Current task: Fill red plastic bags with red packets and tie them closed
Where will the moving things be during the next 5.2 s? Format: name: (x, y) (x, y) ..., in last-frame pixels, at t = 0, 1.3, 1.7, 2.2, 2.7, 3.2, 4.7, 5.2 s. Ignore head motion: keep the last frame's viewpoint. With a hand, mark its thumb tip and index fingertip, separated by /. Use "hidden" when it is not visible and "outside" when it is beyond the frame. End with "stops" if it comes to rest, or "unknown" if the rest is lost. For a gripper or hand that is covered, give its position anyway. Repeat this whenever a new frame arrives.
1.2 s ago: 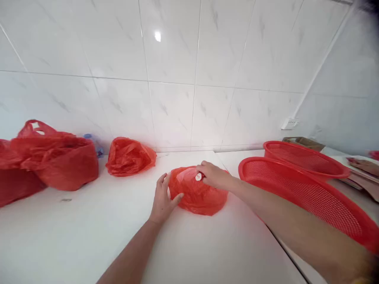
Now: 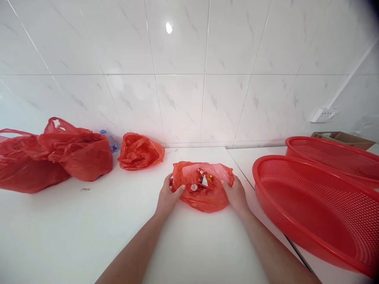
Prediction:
red plastic bag: (203, 188) (199, 177) (200, 191) (198, 196) (203, 200) (200, 206) (204, 204) (206, 202)
left hand: (182, 186)/(175, 175) (183, 176)/(174, 170) (182, 173)/(185, 175) (181, 175)/(185, 181) (185, 177)/(188, 180) (195, 182)/(193, 184) (194, 191)/(194, 190) (195, 193)/(200, 190)
right hand: (224, 181)/(227, 175) (218, 168)/(220, 157) (217, 175)/(214, 173) (216, 174)/(210, 180) (222, 168)/(220, 186) (197, 188)/(192, 173) (204, 186)/(204, 185) (211, 180)/(207, 177)

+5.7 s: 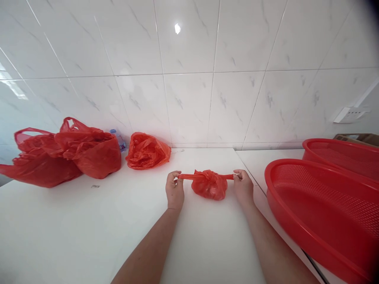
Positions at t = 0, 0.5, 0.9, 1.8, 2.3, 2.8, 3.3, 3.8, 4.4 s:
red plastic bag: (209, 185) (209, 183) (203, 185) (200, 188) (205, 189) (199, 188) (193, 184) (153, 184) (100, 185)
left hand: (182, 176)/(183, 178) (186, 178)/(186, 176) (204, 193)/(192, 169) (183, 178)/(185, 171) (200, 188)/(193, 169) (184, 176)/(180, 170) (184, 179)/(184, 179) unknown
right hand: (235, 175)/(233, 173) (230, 175)/(232, 170) (211, 187)/(220, 167) (225, 178)/(222, 179) (218, 180)/(219, 171) (211, 184)/(211, 179) (213, 185)/(210, 183) (212, 187)/(209, 185) (210, 189)/(207, 187)

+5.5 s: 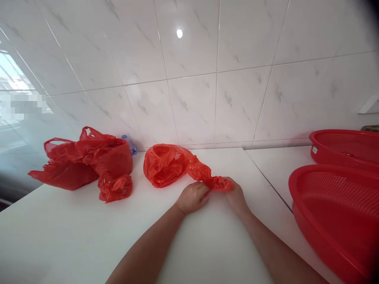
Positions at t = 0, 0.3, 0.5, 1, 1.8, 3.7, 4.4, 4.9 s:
red plastic bag: (207, 177) (215, 173) (214, 174) (215, 176) (219, 176) (220, 182) (214, 186) (220, 196)
left hand: (208, 196)/(210, 193) (190, 179)/(187, 168) (196, 181)/(194, 174) (201, 187)/(195, 170) (190, 176)/(190, 182) (208, 182)/(209, 180) (196, 198)/(204, 181) (204, 208)/(209, 191)
right hand: (221, 184)/(219, 180) (228, 178)/(225, 176) (228, 179)/(224, 177) (235, 178)/(232, 178) (237, 176)/(240, 185) unknown

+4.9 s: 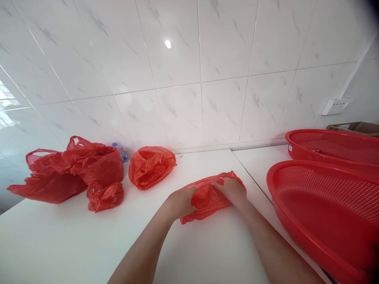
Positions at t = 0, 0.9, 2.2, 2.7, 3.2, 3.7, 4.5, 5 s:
red plastic bag: (208, 196) (212, 192) (209, 194) (211, 188) (213, 195) (213, 196) (215, 194) (218, 195)
left hand: (193, 208)/(198, 192) (203, 201)/(204, 200) (186, 185)/(184, 178) (186, 189)/(189, 185) (190, 185)/(189, 192) (188, 185)/(188, 191) (187, 184)/(187, 185) (187, 184)/(187, 185)
right hand: (214, 182)/(219, 186) (218, 182)/(221, 182) (214, 186)/(215, 192) (218, 177)/(223, 165) (223, 180)/(222, 166) (219, 181)/(219, 183) (206, 192)/(206, 190) (290, 216)/(288, 200)

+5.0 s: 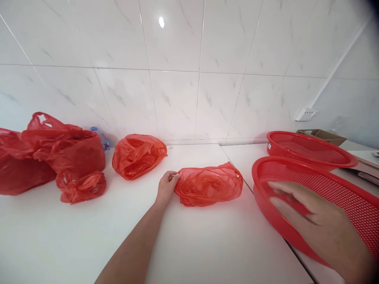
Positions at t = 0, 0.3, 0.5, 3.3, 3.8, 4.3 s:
red plastic basket: (320, 207) (332, 213) (338, 216) (293, 191) stops

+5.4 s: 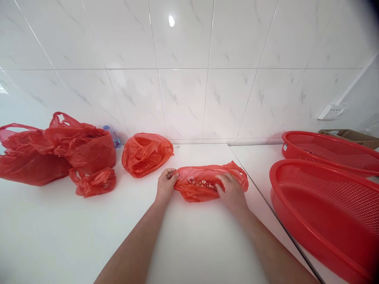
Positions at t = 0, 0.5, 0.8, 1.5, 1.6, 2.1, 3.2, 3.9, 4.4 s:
red plastic bag: (208, 183) (213, 186) (212, 187) (210, 186) (204, 185) (205, 183) (213, 177) (215, 189) (214, 211)
left hand: (180, 174)/(177, 172) (185, 184)/(184, 171) (183, 182)/(181, 170) (183, 178)/(179, 169) (180, 177)/(176, 169) (171, 170)/(170, 171) (190, 183)/(187, 165) (183, 176)/(186, 174) (193, 181)/(195, 179)
right hand: (219, 185)/(214, 177) (209, 190)/(204, 183) (218, 183)/(215, 175) (221, 182)/(216, 176) (225, 180)/(223, 172) (236, 177)/(238, 179) (250, 171)/(240, 165) (256, 170)/(246, 170) (233, 177)/(233, 191)

